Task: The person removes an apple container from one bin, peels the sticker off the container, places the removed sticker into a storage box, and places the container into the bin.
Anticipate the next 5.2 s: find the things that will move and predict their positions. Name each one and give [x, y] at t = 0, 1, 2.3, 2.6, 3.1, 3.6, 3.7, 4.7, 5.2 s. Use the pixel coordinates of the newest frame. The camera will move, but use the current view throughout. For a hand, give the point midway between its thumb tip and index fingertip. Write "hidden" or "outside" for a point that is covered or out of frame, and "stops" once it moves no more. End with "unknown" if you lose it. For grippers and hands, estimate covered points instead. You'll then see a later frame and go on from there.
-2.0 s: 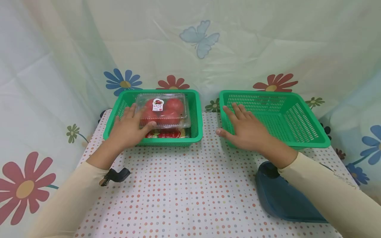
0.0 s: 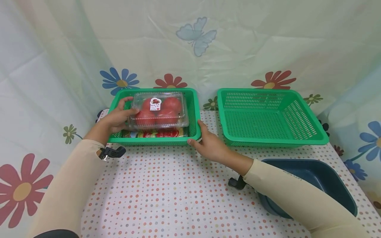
clear plastic apple container: [160, 110] [159, 110] [160, 110] [157, 106] [153, 103] [155, 112] [155, 113] [175, 155] [180, 170]
white printed sticker: [155, 104] [155, 104] [155, 103] [152, 98] [147, 96] [148, 104] [148, 105] [169, 148] [174, 163]
left hand: [144, 104] [143, 105] [147, 108] [143, 104] [136, 103] [133, 112] [132, 114] [150, 154] [156, 169]
right hand: [202, 130] [202, 129] [202, 130] [202, 130] [202, 130] [202, 130] [203, 130] [213, 134] [219, 129]

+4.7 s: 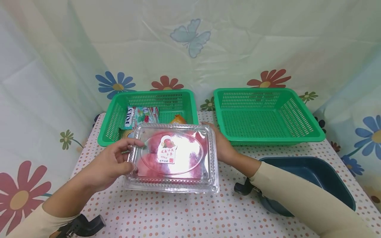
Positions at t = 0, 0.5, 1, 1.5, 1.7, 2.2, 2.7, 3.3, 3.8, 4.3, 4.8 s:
clear plastic apple container: [173, 157] [179, 172] [185, 180] [187, 179] [189, 180] stops
white printed sticker: [167, 150] [172, 165] [180, 172] [182, 172] [185, 173] stops
left hand: [148, 157] [154, 172] [163, 180] [166, 180] [168, 182] [171, 177] [176, 175] [182, 176] [181, 176] [179, 175] [178, 174]
right hand: [211, 135] [217, 129] [224, 145] [229, 168] [230, 171] [231, 170] [220, 159] [198, 166] [195, 166] stops

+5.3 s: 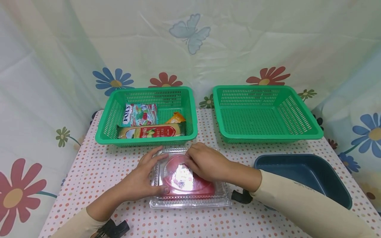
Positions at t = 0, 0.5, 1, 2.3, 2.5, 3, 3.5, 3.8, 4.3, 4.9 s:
white printed sticker: [186, 172] [186, 172] [186, 172] [189, 176] [193, 178] [241, 162] [282, 163] [284, 172] [282, 179] [285, 183]
right hand: [196, 163] [195, 162] [194, 166] [205, 176] [210, 175] [252, 158] [291, 162] [292, 171] [292, 179] [292, 177]

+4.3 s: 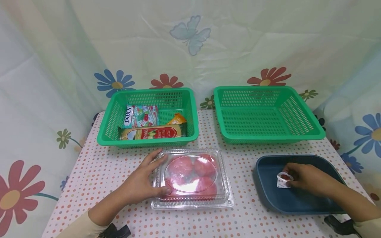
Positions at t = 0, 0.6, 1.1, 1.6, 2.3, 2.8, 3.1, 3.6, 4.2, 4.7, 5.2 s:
clear plastic apple container: [191, 178] [191, 178] [191, 178] [191, 178] [192, 178] [192, 177] [192, 176] [192, 176] [198, 170] [214, 176] [241, 143]
left hand: [178, 172] [178, 172] [178, 172] [177, 172] [176, 172] [177, 171] [176, 171] [176, 171] [174, 159] [177, 153] [202, 165]
right hand: [294, 180] [294, 178] [252, 167] [230, 168] [227, 174] [228, 168] [227, 165] [225, 172] [234, 164] [252, 162] [284, 136]

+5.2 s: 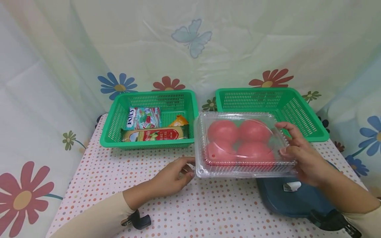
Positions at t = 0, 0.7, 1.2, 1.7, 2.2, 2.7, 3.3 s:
clear plastic apple container: [243, 145] [267, 118] [279, 111] [280, 106] [271, 107] [264, 110] [261, 112]
left hand: [204, 166] [229, 145] [234, 132] stops
right hand: [286, 138] [311, 114] [320, 107] [317, 99] [306, 99] [295, 101] [290, 103]

